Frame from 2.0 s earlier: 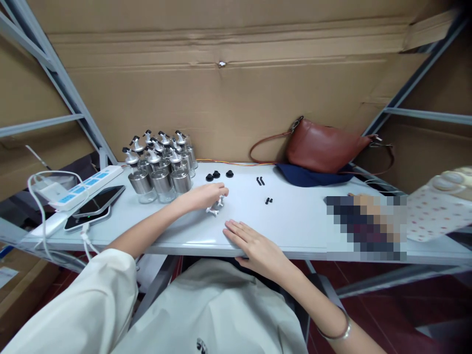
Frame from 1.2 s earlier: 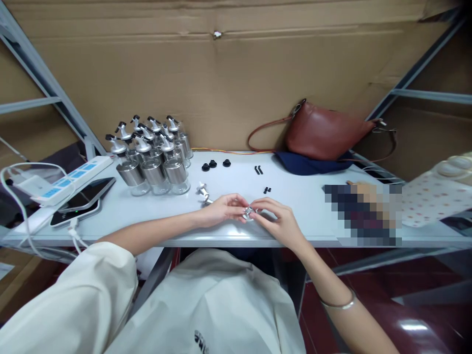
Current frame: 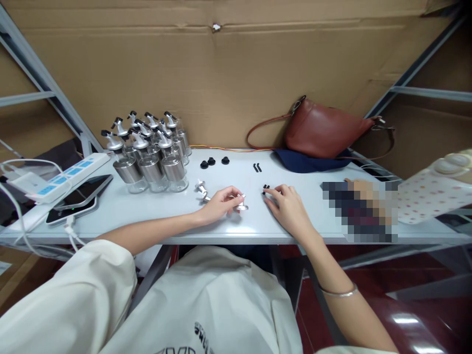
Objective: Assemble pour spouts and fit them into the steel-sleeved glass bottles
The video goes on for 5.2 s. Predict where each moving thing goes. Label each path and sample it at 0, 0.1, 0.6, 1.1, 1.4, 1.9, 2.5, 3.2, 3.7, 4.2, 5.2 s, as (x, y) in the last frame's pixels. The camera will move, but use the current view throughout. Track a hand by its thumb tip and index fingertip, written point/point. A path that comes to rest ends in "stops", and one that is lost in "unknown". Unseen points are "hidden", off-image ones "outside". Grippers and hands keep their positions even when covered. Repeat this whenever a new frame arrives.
silver pour spout: (241, 206) (241, 206) (242, 210) (243, 212) (241, 213) (241, 213) (244, 212) (257, 204) (257, 204) (264, 209) (256, 200)
small black spout cap: (264, 192) (264, 194) (254, 200) (251, 203) (249, 203) (251, 204) (253, 204) hidden hidden hidden hidden
black rubber stopper: (204, 164) (204, 164) (204, 164) (204, 164) (204, 164) (204, 164) (204, 164) hidden hidden hidden (241, 194)
left hand: (248, 197)/(241, 200) (247, 197)/(242, 200) (251, 203)/(246, 205) (250, 205)/(247, 207) (249, 206)/(248, 208) (249, 207)/(246, 208) (251, 206)/(247, 208) (210, 165)/(217, 166) (206, 159)/(208, 161) (207, 162)/(207, 163) (241, 190)/(239, 193)
right hand: (267, 198)/(263, 191) (267, 198)/(262, 196) (255, 202)/(252, 201) (252, 205)/(250, 204) (254, 205)/(248, 205) (253, 206)/(256, 200) (254, 205)/(254, 195) (263, 194)/(261, 196) (263, 195)/(263, 199) (263, 195)/(258, 198) (259, 198)/(261, 200)

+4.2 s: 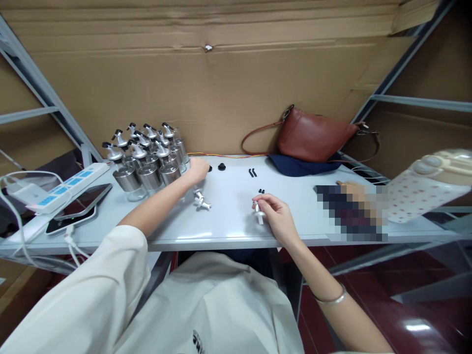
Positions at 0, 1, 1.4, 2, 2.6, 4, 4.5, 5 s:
silver pour spout: (258, 212) (251, 204) (250, 204) (247, 205) (244, 209) (242, 209) (241, 213) (241, 217)
black rubber stopper: hidden (236, 199) (237, 201) (239, 202) (237, 207) (241, 205) (240, 209) (240, 212)
left hand: (204, 169)/(204, 170) (236, 195)/(234, 198) (238, 196)/(234, 201) (240, 206)/(236, 198) (241, 215)/(234, 206) (244, 209)/(238, 206) (245, 215)/(235, 210) (241, 220)/(234, 213)
right hand: (257, 199)/(253, 202) (253, 202)/(256, 204) (251, 204)/(254, 206) (248, 209)/(250, 208) (246, 211)/(250, 212) (245, 209)/(241, 203) (242, 213)/(241, 208) (242, 219)/(242, 212)

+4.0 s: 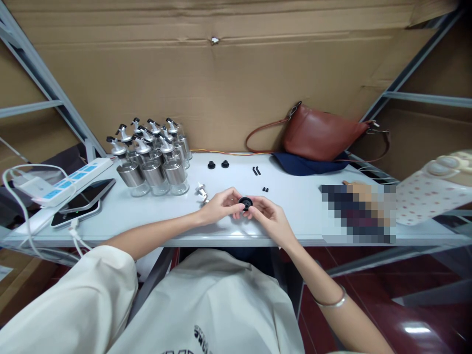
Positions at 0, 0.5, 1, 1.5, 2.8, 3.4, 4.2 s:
silver pour spout: (246, 206) (245, 210) (245, 215) (248, 198) (250, 196) (251, 199) (250, 203)
small black spout cap: hidden hidden hidden hidden (250, 187) (249, 190) (243, 195)
black rubber stopper: (246, 203) (244, 207) (244, 210) (248, 206) (249, 203) (249, 207) (254, 209)
black spout lever: (254, 171) (254, 171) (254, 171) (254, 171) (254, 171) (255, 170) (247, 190)
left hand: (248, 207)/(242, 204) (249, 213)/(239, 207) (245, 218)/(238, 211) (247, 215)/(243, 201) (221, 164)/(226, 161) (254, 168)/(255, 169) (246, 193)/(246, 186)
right hand: (249, 207)/(245, 201) (246, 211)/(245, 206) (245, 216)/(245, 210) (248, 212)/(254, 206) (251, 205)/(245, 199) (250, 205)/(245, 200) (251, 210)/(251, 201)

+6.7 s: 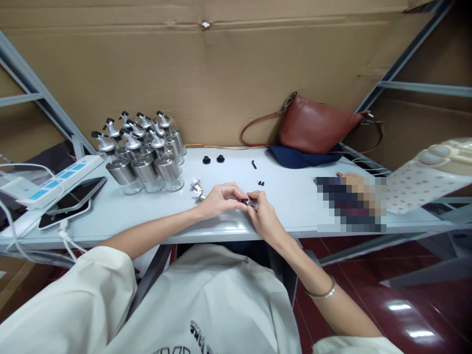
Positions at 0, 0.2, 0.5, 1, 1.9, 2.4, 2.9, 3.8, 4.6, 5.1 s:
silver pour spout: (251, 203) (251, 205) (251, 204) (240, 194) (249, 193) (248, 194) (248, 195) (276, 180) (259, 152) (248, 163)
black rubber stopper: hidden hidden hidden (240, 203) (251, 199) hidden hidden (273, 188) (256, 161) (246, 172)
black spout lever: (246, 201) (245, 204) (246, 197) (239, 185) (245, 184) (245, 185) (245, 185) (284, 168) (265, 132) (248, 140)
steel-sleeved glass bottle: hidden hidden hidden hidden hidden hidden hidden (232, 194) (239, 201) (237, 201)
left hand: (248, 210)/(246, 202) (247, 214)/(243, 204) (249, 204)/(245, 198) (241, 186)/(244, 183) (165, 127)/(166, 116) (153, 103)/(153, 100) (174, 127)/(172, 124) (229, 164)/(223, 168) (252, 194)/(248, 150) (251, 194)/(248, 153)
right hand: (248, 205)/(247, 198) (247, 207)/(245, 198) (239, 210)/(244, 194) (244, 205)/(243, 197) (249, 199)/(248, 195) (247, 199)/(242, 199) (245, 200)/(240, 199) (277, 191)/(276, 177) (255, 180)/(262, 142) (246, 187)/(245, 155)

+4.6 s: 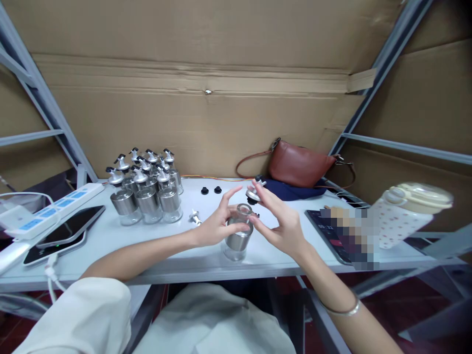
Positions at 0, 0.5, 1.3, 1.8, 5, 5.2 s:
silver pour spout: (254, 193) (245, 202) (244, 209) (246, 210) hidden hidden
black rubber stopper: (251, 200) (244, 210) hidden hidden hidden hidden
black spout lever: (258, 182) (247, 188) (247, 198) (248, 198) hidden hidden
left hand: (249, 229)/(244, 189) (248, 230)/(244, 192) (247, 227)/(240, 210) (246, 234)/(245, 207) unknown
right hand: (252, 217)/(256, 186) (244, 223)/(242, 195) (249, 219)/(237, 213) (249, 220)/(238, 213) (197, 172)/(194, 173) (214, 225)/(211, 222)

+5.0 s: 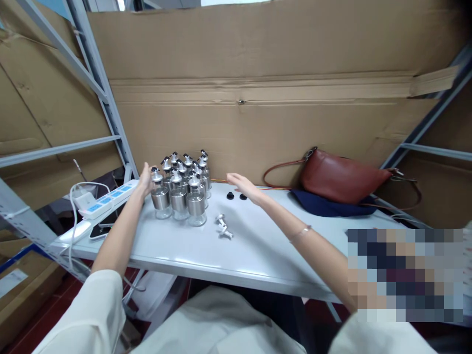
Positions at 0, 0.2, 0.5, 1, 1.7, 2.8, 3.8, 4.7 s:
silver pour spout: (226, 232) (226, 232) (228, 233) (255, 238) (254, 236) (259, 240) (258, 247) (271, 235)
small black spout cap: hidden (285, 226) (285, 226) (285, 226) (285, 226) (272, 233) (267, 239) hidden
right hand: (227, 176)/(223, 176) (242, 229)/(238, 225) (259, 285)/(248, 254) (269, 285)/(251, 252) (273, 256)/(268, 245) (271, 236)/(268, 232) (268, 243)/(263, 244) (278, 232)/(270, 228)

